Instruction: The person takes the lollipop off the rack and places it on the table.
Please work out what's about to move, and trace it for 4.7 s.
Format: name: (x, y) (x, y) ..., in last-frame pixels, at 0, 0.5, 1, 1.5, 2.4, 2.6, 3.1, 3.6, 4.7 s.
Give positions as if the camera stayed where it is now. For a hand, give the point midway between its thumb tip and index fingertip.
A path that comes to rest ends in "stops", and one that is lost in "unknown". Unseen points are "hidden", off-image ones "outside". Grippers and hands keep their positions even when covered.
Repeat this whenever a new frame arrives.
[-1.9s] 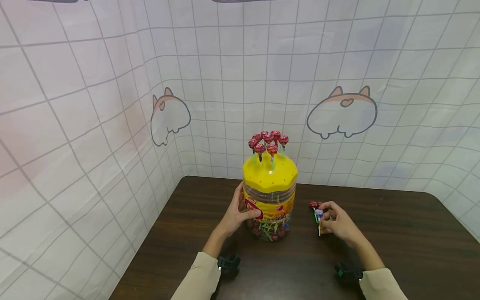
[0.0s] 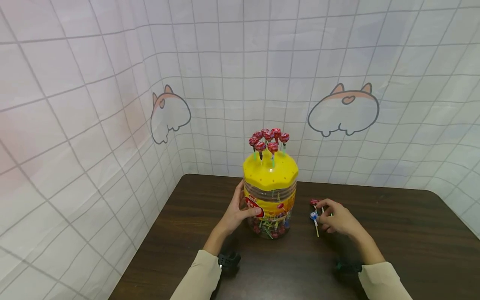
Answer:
dark red lollipop with green stick: (284, 140) (284, 140) (284, 140) (291, 132) (315, 145) (319, 154) (326, 181) (326, 201) (325, 217)
right hand: (312, 209) (304, 174) (284, 139) (286, 131) (308, 144) (313, 152) (319, 178) (319, 198) (319, 215)

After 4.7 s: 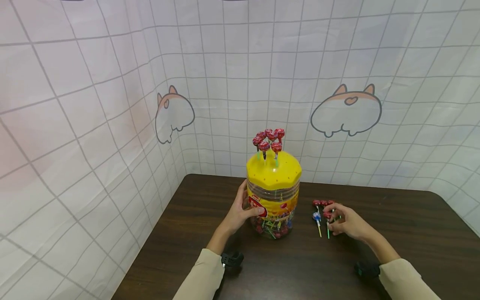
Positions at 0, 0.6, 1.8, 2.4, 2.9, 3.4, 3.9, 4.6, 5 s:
bright red lollipop with green stick: (277, 149) (277, 149) (277, 149) (280, 144) (295, 146) (310, 155) (322, 162) (331, 176) (334, 185)
right hand: (321, 216) (320, 219) (283, 148) (277, 143) (292, 145) (305, 155) (315, 162) (323, 175) (326, 184)

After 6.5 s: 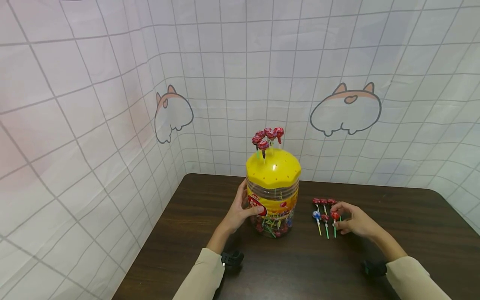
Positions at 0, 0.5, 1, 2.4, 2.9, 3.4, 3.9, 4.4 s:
bright red lollipop with white stick: (279, 133) (279, 133) (279, 133) (279, 133) (290, 129) (312, 157) (327, 176) (335, 185)
right hand: (327, 215) (327, 217) (329, 197) (276, 133) (285, 128) (306, 157) (320, 174) (328, 183)

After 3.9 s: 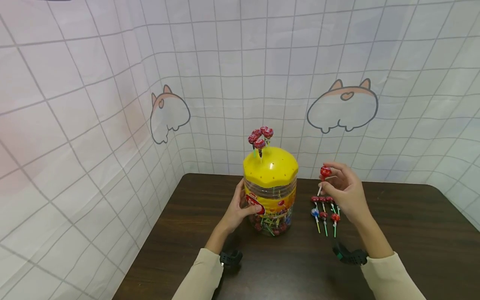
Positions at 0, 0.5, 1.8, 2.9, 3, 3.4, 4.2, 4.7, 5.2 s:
bright red lollipop with white stick: (325, 174) (333, 183) (345, 197) (345, 216) (346, 216) (343, 219) stops
right hand: (318, 172) (326, 181) (339, 196) (339, 214) (339, 215) (337, 218) (342, 200) (322, 181) (282, 150)

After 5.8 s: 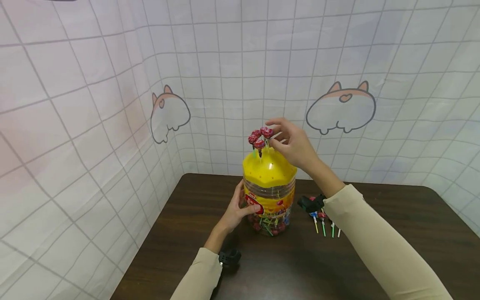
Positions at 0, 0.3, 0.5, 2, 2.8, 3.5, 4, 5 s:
dark red lollipop with yellow stick: (268, 134) (271, 128) (277, 124) (320, 146) (337, 172) (344, 191) (346, 198) (345, 200)
right hand: (266, 133) (268, 129) (272, 124) (313, 145) (331, 169) (337, 189) (339, 198) (337, 199)

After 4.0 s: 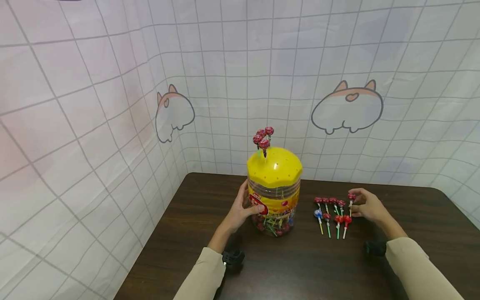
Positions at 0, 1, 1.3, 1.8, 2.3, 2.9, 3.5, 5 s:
dark red lollipop with yellow stick: (264, 146) (264, 146) (264, 146) (264, 146) (264, 146) (264, 146) (264, 146) (331, 170)
right hand: (344, 199) (343, 200) (342, 201) (345, 196) (335, 161) (280, 145) (261, 145) (324, 167)

